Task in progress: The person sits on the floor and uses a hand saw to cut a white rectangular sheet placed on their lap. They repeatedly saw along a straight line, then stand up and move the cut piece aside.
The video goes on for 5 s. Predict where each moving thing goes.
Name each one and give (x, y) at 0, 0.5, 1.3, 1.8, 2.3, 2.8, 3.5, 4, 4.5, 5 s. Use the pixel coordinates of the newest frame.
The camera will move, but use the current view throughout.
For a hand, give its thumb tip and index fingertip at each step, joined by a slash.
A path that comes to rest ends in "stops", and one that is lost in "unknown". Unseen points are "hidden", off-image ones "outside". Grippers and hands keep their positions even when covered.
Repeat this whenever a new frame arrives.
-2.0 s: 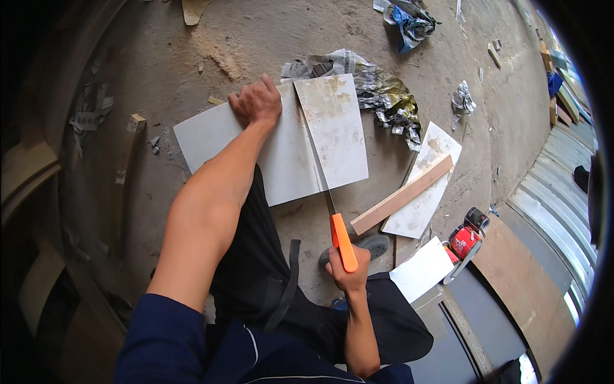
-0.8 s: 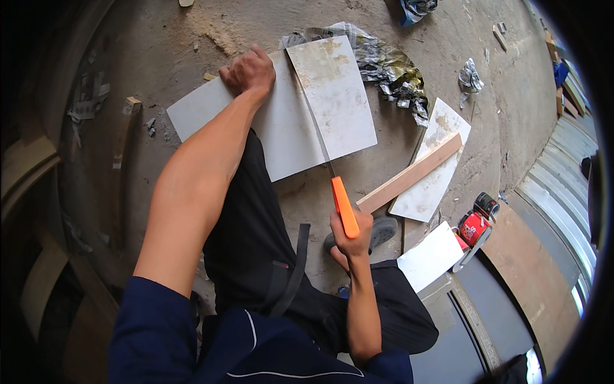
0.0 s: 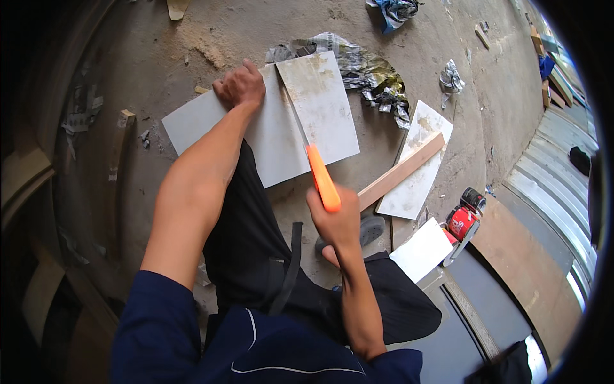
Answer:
hand saw with orange handle: (310, 144) (321, 190) (322, 189) (311, 157) (316, 174) (339, 204) (325, 160) (313, 141) (321, 174) (334, 193)
left hand: (249, 64)/(248, 81) (246, 61)/(242, 79) (242, 62)/(236, 77) (245, 59)/(239, 76) (245, 59)/(240, 75) (244, 58)/(239, 73) (249, 59)/(247, 78) stops
right hand: (311, 194)/(317, 200) (325, 235)/(330, 238) (321, 242)/(325, 237) (311, 212)/(316, 211) (315, 234)/(322, 235) (345, 256)/(347, 259) (332, 218)/(340, 226) (319, 188)/(323, 197) (327, 225)/(330, 230) (341, 241)/(347, 250)

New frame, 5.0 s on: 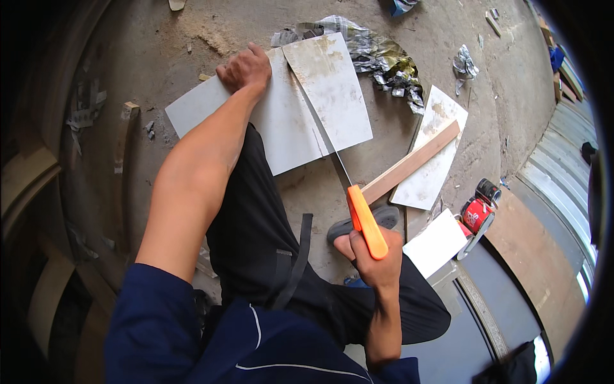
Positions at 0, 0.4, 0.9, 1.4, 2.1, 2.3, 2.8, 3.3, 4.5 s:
hand saw with orange handle: (345, 178) (345, 181) (334, 145) (329, 146) (323, 139) (339, 185) (331, 146) (332, 155) (323, 176)
left hand: (253, 44)/(252, 64) (253, 43)/(251, 64) (255, 44)/(253, 65) (252, 44)/(252, 65) (254, 41)/(254, 61) (258, 43)/(256, 63) (258, 43)/(256, 64) (258, 45)/(256, 65) (246, 43)/(239, 61)
right hand: (353, 230)/(360, 240) (351, 234)/(356, 242) (341, 196)/(348, 205) (336, 200)/(342, 208) (328, 186)/(336, 194) (345, 242)/(350, 247) (336, 197)/(340, 207) (337, 210)/(343, 219) (321, 243)/(326, 238)

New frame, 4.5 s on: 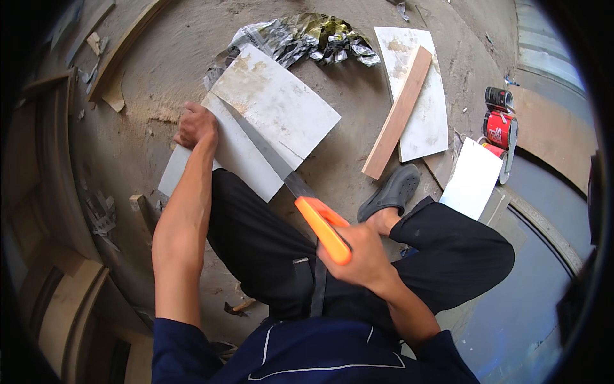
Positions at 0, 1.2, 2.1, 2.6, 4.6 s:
hand saw with orange handle: (296, 186) (304, 199) (291, 171) (277, 164) (276, 159)
right hand: (320, 249)/(326, 242) (318, 256)/(324, 248) (315, 231)/(319, 224) (297, 218)/(304, 214) (297, 215)/(296, 202)

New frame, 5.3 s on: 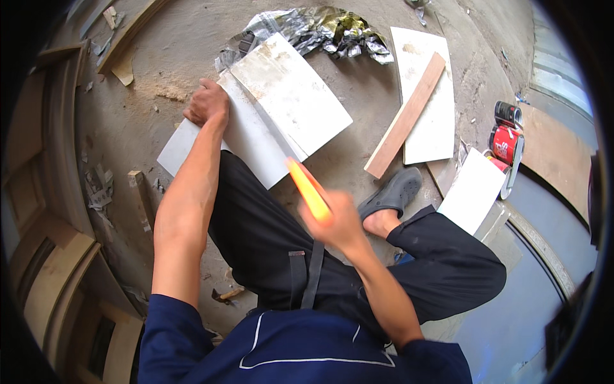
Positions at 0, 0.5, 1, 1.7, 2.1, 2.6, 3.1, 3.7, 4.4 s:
hand saw with orange handle: (288, 155) (285, 147) (295, 158) (291, 142) (292, 151) (289, 136) (287, 144) (318, 188) (292, 146)
large stained white board: (253, 116) (253, 118) (253, 119) (253, 123) (255, 126) (256, 123) (255, 128) (255, 130) (259, 132)
left hand: (204, 78)/(209, 94) (202, 80)/(209, 95) (208, 80)/(215, 95) (211, 78)/(219, 93) (216, 77)/(222, 92) (217, 73)/(223, 88) (219, 77)/(225, 92) (220, 73)/(227, 91) (225, 71)/(232, 89)
right hand: (302, 206)/(305, 202) (302, 191)/(312, 193) (310, 205)/(319, 208) (307, 184)/(319, 194) (307, 196)/(317, 204) (307, 176)/(322, 188) (304, 192)/(315, 200) (331, 232)/(335, 232) (307, 183)/(317, 192)

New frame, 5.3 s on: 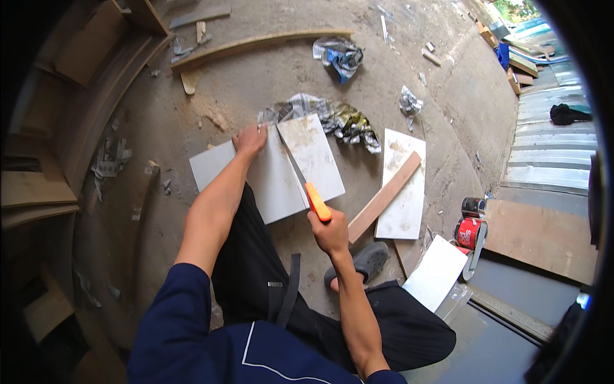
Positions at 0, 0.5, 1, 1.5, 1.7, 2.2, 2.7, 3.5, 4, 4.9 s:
hand saw with orange handle: (305, 180) (301, 172) (305, 190) (308, 190) (319, 217) (323, 223) (313, 221) (305, 209) (307, 219) (309, 221)
left hand: (264, 125)/(255, 129) (269, 128)/(246, 128) (259, 130)/(247, 135) (259, 129)/(251, 135) (261, 128)/(253, 134) (258, 126)/(249, 132) (252, 128)/(242, 136) stops
right hand: (313, 212)/(317, 218) (307, 201)/(313, 205) (313, 226)/(321, 235) (316, 223)/(324, 232) (327, 253)/(333, 260) (330, 258)/(335, 263) (320, 255)/(325, 257) (307, 247)/(317, 249) (312, 258)/(320, 259) (314, 260)/(319, 259)

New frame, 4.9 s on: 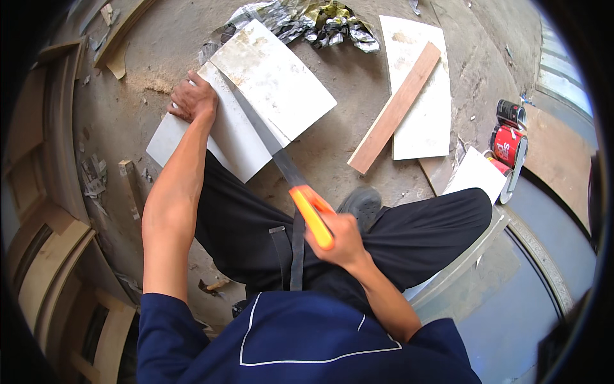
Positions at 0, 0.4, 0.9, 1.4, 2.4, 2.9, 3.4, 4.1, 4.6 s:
hand saw with orange handle: (292, 177) (276, 153) (280, 164) (311, 183) (306, 184) (303, 178) (285, 154) (274, 143) (274, 129)
left hand: (194, 72)/(191, 86) (196, 71)/(193, 85) (198, 72)/(195, 84) (199, 70)/(196, 81) (206, 67)/(205, 77) (205, 67)/(204, 77) (206, 65)/(204, 74) (203, 67)/(201, 76) (286, 150)/(253, 110)
right hand: (307, 228)/(314, 226) (295, 201)/(297, 192) (299, 214)/(298, 207) (327, 229)/(333, 233) (321, 235)/(328, 242) (320, 226)/(329, 233) (304, 204)/(314, 211) (293, 185)/(308, 193) (295, 162)/(307, 169)

